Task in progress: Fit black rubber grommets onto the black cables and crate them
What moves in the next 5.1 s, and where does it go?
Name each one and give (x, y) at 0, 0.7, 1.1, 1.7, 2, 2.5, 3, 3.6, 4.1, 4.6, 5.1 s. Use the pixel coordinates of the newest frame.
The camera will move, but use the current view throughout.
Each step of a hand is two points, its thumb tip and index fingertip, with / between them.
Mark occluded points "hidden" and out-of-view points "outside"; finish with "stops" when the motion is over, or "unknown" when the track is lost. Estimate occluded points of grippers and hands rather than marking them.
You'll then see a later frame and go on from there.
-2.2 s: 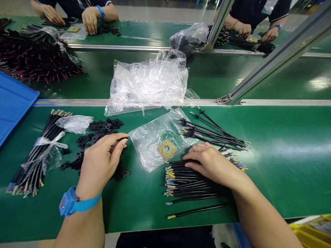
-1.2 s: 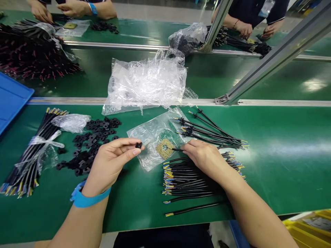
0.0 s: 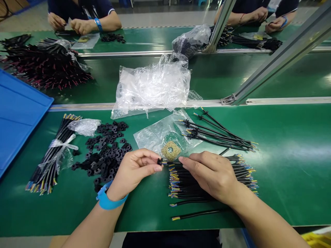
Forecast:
black rubber grommet: (160, 162) (172, 178) (170, 176) (173, 177) (191, 148) hidden hidden hidden hidden hidden hidden
black cable with coloured wire ends: (195, 164) (196, 177) (193, 176) (192, 177) (225, 147) hidden hidden hidden hidden hidden hidden
black rubber grommet: hidden hidden hidden hidden hidden (121, 146) (129, 138) (155, 149) (159, 152) (167, 160) (174, 171)
black cable with coloured wire ends: hidden hidden hidden hidden hidden (204, 156) (210, 152) (202, 151) (196, 165) (201, 166) (197, 172)
left hand: (165, 167)/(159, 160) (177, 182)/(176, 179) (174, 179)/(173, 174) (175, 182)/(177, 177) (118, 140)/(116, 130) (124, 145)/(121, 145) (128, 141)/(128, 137) (157, 149)/(155, 147) (163, 152)/(160, 150) (169, 163)/(166, 157) (173, 172)/(175, 168)
right hand: (191, 163)/(180, 160) (175, 180)/(176, 184) (177, 177)/(174, 179) (175, 176)/(181, 191) (196, 150)/(192, 148) (191, 158)/(189, 156) (192, 152)/(185, 153) (189, 152)/(184, 149) (190, 167)/(178, 163) (186, 166)/(178, 163) (179, 171)/(177, 173)

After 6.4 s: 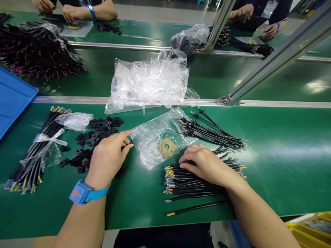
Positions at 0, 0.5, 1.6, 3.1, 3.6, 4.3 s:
black rubber grommet: (127, 141) (137, 146) (156, 151) (161, 162) (161, 163) (164, 167)
black cable with coloured wire ends: hidden (203, 155) (193, 157) (197, 164) (198, 162) (198, 170)
left hand: (131, 142)/(133, 134) (142, 147)/(139, 143) (156, 150)/(155, 141) (163, 166)/(156, 144) (163, 169)/(158, 142) (166, 172)/(160, 144)
right hand: (181, 165)/(181, 165) (182, 154)/(180, 156) (185, 157)/(175, 153) (180, 164)/(175, 162) (182, 163)/(180, 161) (183, 173)/(174, 167)

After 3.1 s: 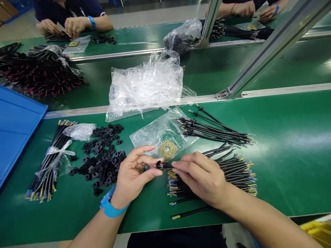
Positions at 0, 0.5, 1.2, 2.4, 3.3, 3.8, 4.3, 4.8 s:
black rubber grommet: (160, 165) (158, 167) (162, 170) (194, 124) hidden hidden hidden hidden
black cable with coloured wire ends: (195, 165) (196, 163) (197, 171) (219, 131) hidden hidden hidden hidden
black rubber grommet: hidden hidden hidden (127, 177) (132, 174) (130, 171) (140, 145) (149, 147)
left hand: (162, 169)/(154, 148) (160, 173)/(155, 146) (165, 175)/(156, 148) unknown
right hand: (178, 166)/(173, 165) (180, 165)/(177, 164) (181, 175)/(172, 170) (204, 126)/(197, 121) (201, 134)/(194, 125) (200, 151)/(194, 151) (190, 150)/(178, 150) (193, 151)/(184, 149)

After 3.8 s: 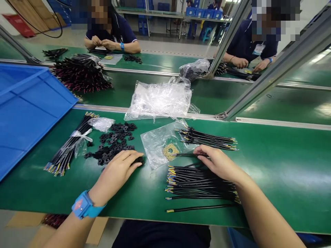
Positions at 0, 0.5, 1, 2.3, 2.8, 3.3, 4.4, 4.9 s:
black rubber grommet: (140, 160) (154, 138) (160, 142) (176, 171) (188, 158) hidden hidden hidden
black cable with coloured wire ends: (203, 155) (200, 154) (202, 160) (193, 171) (207, 157) hidden hidden hidden
black rubber grommet: hidden hidden hidden (145, 158) (144, 160) (143, 162) (158, 152) (161, 154)
black cable with coloured wire ends: (200, 208) (200, 208) (200, 208) (200, 208) (200, 208) (200, 208) (208, 159) (196, 158)
left hand: (143, 162)/(144, 155) (155, 138)/(155, 135) (159, 142)/(160, 139) (180, 174)/(180, 165) (161, 164)/(161, 147) (147, 164)/(146, 162) (160, 154)/(157, 151) (163, 153)/(160, 152)
right hand: (199, 155)/(194, 155) (190, 154)/(180, 153) (192, 155)/(185, 153) (181, 168)/(177, 171) (192, 158)/(188, 156) (191, 167)/(193, 168) (188, 156)/(184, 157) (188, 157)/(180, 153)

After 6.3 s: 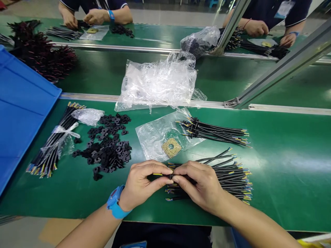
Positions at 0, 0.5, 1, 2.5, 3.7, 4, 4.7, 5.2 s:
black rubber grommet: (171, 176) (198, 142) (206, 132) hidden hidden hidden hidden hidden
black cable with coloured wire ends: (192, 179) (226, 148) (226, 138) hidden hidden hidden hidden hidden
black rubber grommet: hidden hidden (128, 146) (131, 144) (154, 162) (164, 168) (167, 180) (202, 142)
black cable with coloured wire ends: hidden hidden hidden (207, 150) (194, 166) (198, 174) (192, 181) (227, 146)
left hand: (174, 179)/(173, 173) (124, 143)/(124, 140) (128, 148)/(128, 146) (135, 146)/(133, 141) (160, 164)/(157, 159) (167, 171)/(165, 166) (172, 181)/(172, 177) (120, 144)/(119, 140)
right hand: (176, 176)/(173, 177) (203, 144)/(200, 142) (214, 134)/(209, 133) (195, 151)/(189, 150) (189, 167)/(176, 160) (187, 177)/(174, 170) (170, 180)/(171, 182) (207, 143)/(201, 139)

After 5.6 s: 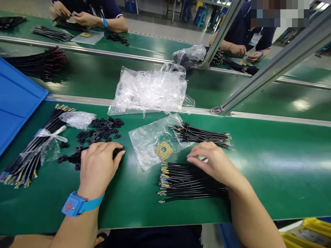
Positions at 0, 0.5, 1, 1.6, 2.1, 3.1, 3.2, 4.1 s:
black rubber grommet: (188, 147) (183, 151) (183, 151) (186, 140) hidden hidden hidden hidden
black rubber grommet: (120, 151) (135, 158) (135, 155) (135, 152) (134, 150) (157, 158) (160, 163) (165, 181)
black cable with coloured wire ends: hidden hidden hidden hidden (202, 153) (191, 163) (192, 167) (184, 182)
left hand: (121, 149)/(122, 150) (138, 160)/(138, 156) (135, 158)/(138, 154) (135, 156)/(139, 147) (134, 150)/(136, 145) (160, 160)/(163, 154) (164, 164)/(165, 158) (170, 188)/(173, 172)
right hand: (189, 156)/(187, 156) (184, 183)/(185, 185) (187, 176)/(185, 177) (191, 141)/(192, 135) (182, 154)/(175, 152) (186, 168)/(171, 158) (184, 173)/(170, 164) (169, 181)/(167, 185)

